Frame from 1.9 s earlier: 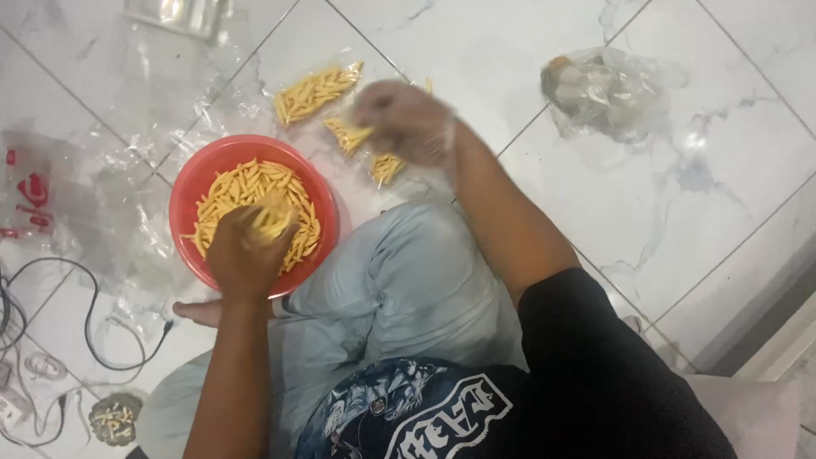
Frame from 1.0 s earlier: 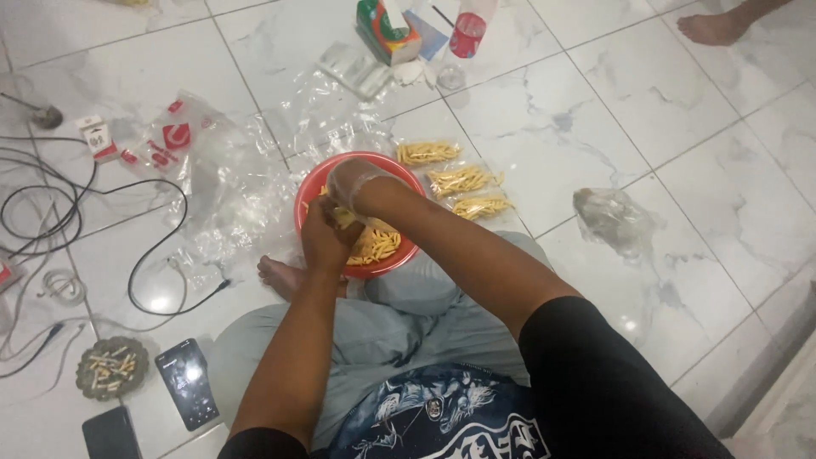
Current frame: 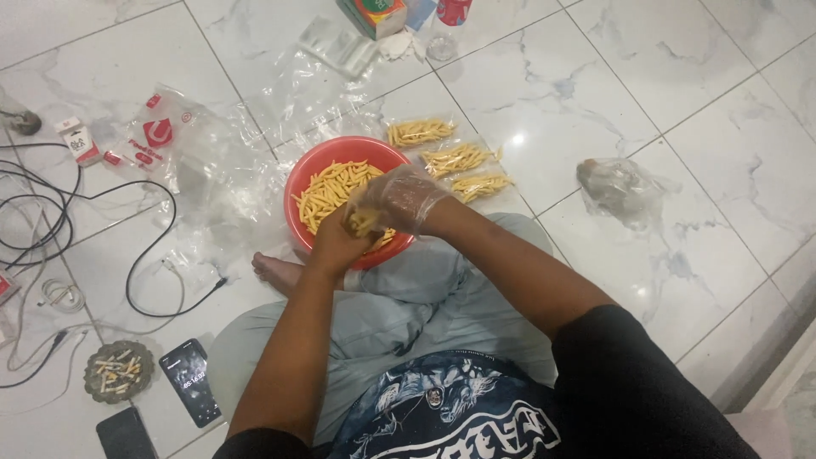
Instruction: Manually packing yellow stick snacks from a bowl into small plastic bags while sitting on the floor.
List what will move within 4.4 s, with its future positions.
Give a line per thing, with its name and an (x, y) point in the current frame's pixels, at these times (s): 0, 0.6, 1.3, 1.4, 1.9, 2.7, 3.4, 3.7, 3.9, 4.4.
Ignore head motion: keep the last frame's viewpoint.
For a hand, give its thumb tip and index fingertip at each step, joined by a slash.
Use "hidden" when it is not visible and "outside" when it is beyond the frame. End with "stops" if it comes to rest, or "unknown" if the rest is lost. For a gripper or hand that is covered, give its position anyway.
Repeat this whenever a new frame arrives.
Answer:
small clear plastic bag of yellow stick snacks: (361, 218) (351, 216) (353, 218) (355, 216) (355, 217) (349, 218) (346, 209) (347, 209) stops
left hand: (384, 234)/(371, 209) (372, 225)/(358, 201) (372, 227)/(364, 200) (372, 227)/(367, 193) (381, 225)/(369, 197) (367, 226)/(361, 194) (367, 215)/(353, 192) (371, 214)/(351, 191) (367, 216)/(354, 188) (374, 210)/(350, 191)
right hand: (378, 224)/(370, 208) (365, 232)/(358, 216) (368, 220)/(366, 208) (369, 222)/(363, 210) (374, 220)/(365, 216) (361, 219)/(355, 212) (356, 214)/(360, 211) (353, 215)/(359, 210) (355, 212)/(360, 208) (357, 223)/(360, 214)

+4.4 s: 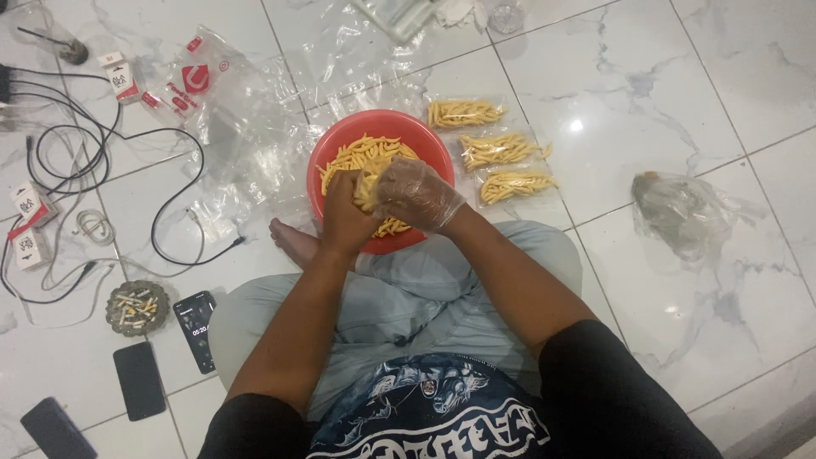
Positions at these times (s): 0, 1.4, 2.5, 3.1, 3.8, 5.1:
small clear plastic bag of yellow stick snacks: (367, 189) (364, 188) (364, 170) (345, 161) (350, 170) (379, 198)
left hand: (392, 201)/(370, 177) (384, 199)/(364, 167) (387, 193)/(369, 172) (367, 187)/(343, 160) (368, 198)/(345, 175) (396, 216)/(388, 185)
right hand: (375, 209)/(379, 201) (381, 218)/(377, 205) (400, 183)/(404, 154) (384, 239)/(396, 220) (396, 216)/(406, 207) (386, 206)/(392, 198)

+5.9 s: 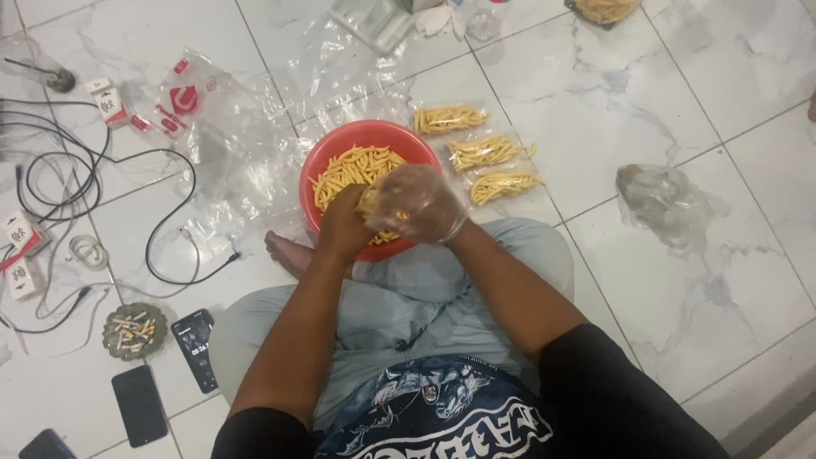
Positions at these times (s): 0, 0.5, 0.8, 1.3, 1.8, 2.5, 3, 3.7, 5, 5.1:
small clear plastic bag of yellow stick snacks: (370, 203) (369, 208) (361, 211) (358, 207) (359, 206) (347, 201) (352, 195) (342, 191) (365, 194) (364, 192)
left hand: (394, 219)/(382, 192) (395, 219)/(382, 192) (392, 227)/(383, 193) (386, 219)/(373, 188) (381, 211)/(371, 186) (369, 202)/(354, 182) (364, 205)/(339, 171) (358, 200)/(330, 177) (376, 210)/(366, 186) (376, 211)/(365, 185)
right hand: (375, 212)/(378, 167) (360, 226)/(361, 206) (353, 236)/(364, 222) (360, 222)/(365, 200) (368, 219)/(371, 205) (358, 213)/(359, 195) (355, 225)/(358, 216) (392, 241)/(395, 242) (369, 192)/(363, 189) (365, 192)/(361, 185)

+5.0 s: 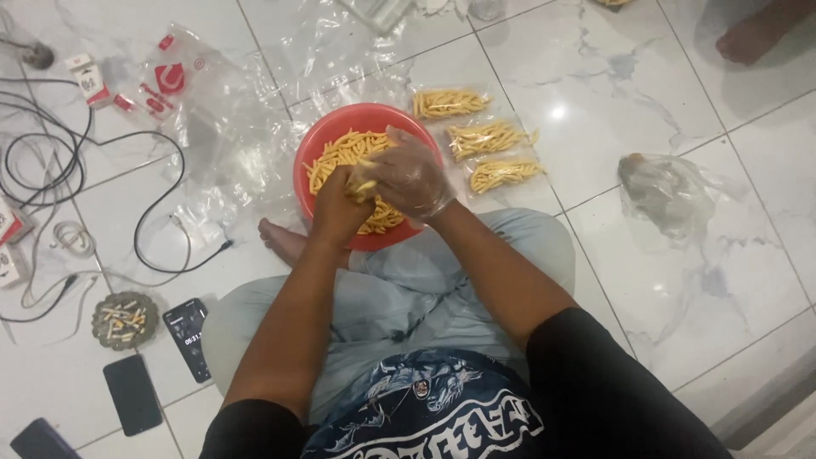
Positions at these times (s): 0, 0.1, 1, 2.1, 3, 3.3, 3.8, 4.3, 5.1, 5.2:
small clear plastic bag of yellow stick snacks: (362, 182) (361, 179) (358, 184) (345, 167) (368, 186) (365, 190) (364, 186) (363, 183) (326, 155) (330, 156)
left hand: (373, 199)/(363, 173) (373, 199)/(362, 172) (373, 196)/(363, 170) (358, 181)/(337, 160) (374, 199)/(372, 174) (376, 199)/(373, 174) (382, 202)/(371, 163) (368, 194)/(368, 159) (336, 167)/(317, 148) (339, 167)/(324, 148)
right hand: (366, 180)/(360, 176) (362, 180)/(358, 173) (364, 187)/(358, 180) (378, 164)/(370, 153) (388, 197)/(386, 187) (371, 202)/(369, 186) (372, 190)/(377, 181) (364, 185)/(369, 174) (370, 170)/(370, 140) (369, 171)/(368, 137)

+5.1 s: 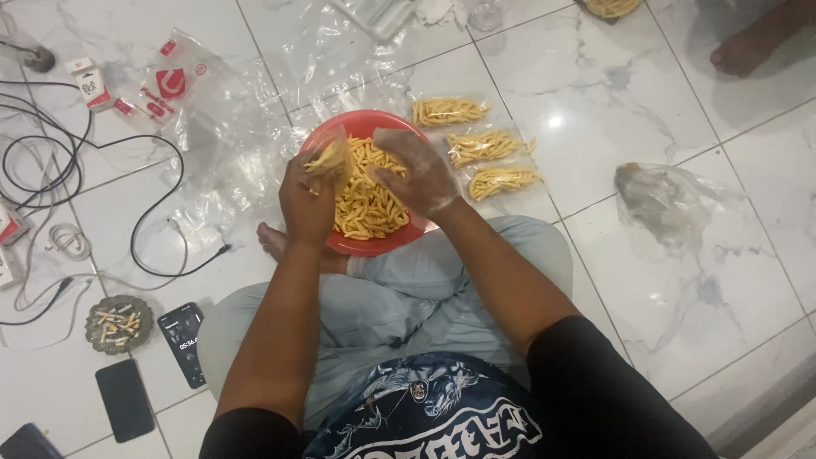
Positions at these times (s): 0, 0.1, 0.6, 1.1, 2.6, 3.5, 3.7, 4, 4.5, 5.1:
small clear plastic bag of yellow stick snacks: (326, 159) (330, 160) (359, 184) (354, 183) (367, 195) (364, 208) (363, 208) (366, 208) (368, 202) (361, 205)
left hand: (336, 172)/(317, 152) (339, 171)/(324, 152) (348, 186)/(357, 175) (381, 205)/(357, 168) (384, 216)/(373, 186) (389, 224)/(372, 202) (385, 219)/(375, 205) (380, 218)/(370, 190) (376, 218)/(363, 190) (374, 226)/(359, 197)
right hand: (370, 174)/(370, 145) (369, 176)/(368, 142) (366, 187)/(375, 178) (370, 175)/(379, 188) (386, 208)/(383, 196) (379, 214)/(378, 205) (375, 205)/(378, 203) (376, 202)/(385, 200) (367, 213)/(380, 207) (361, 214)/(368, 205)

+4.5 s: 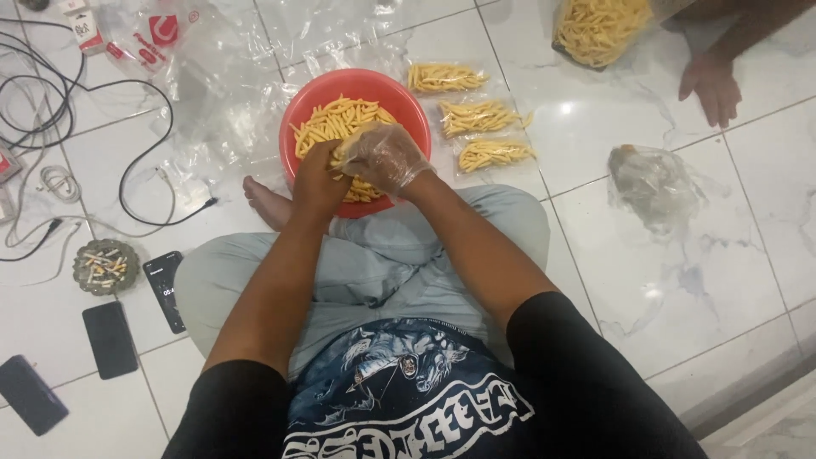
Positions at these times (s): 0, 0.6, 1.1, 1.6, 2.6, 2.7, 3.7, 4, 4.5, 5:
left hand: (354, 172)/(342, 143) (351, 180)/(338, 150) (352, 180)/(339, 149) (346, 175)/(335, 156) (341, 176)/(331, 155) (340, 174)/(331, 154) (363, 178)/(355, 137) (366, 175)/(359, 143) (353, 171)/(350, 142) (360, 177)/(346, 146)
right hand: (345, 167)/(359, 162) (339, 167)/(347, 160) (339, 162)/(346, 157) (353, 139)/(363, 134) (355, 147)/(359, 140) (353, 145)/(358, 139) (345, 165)/(359, 161) (344, 156)/(350, 138) (352, 166)/(356, 146) (350, 172)/(359, 149)

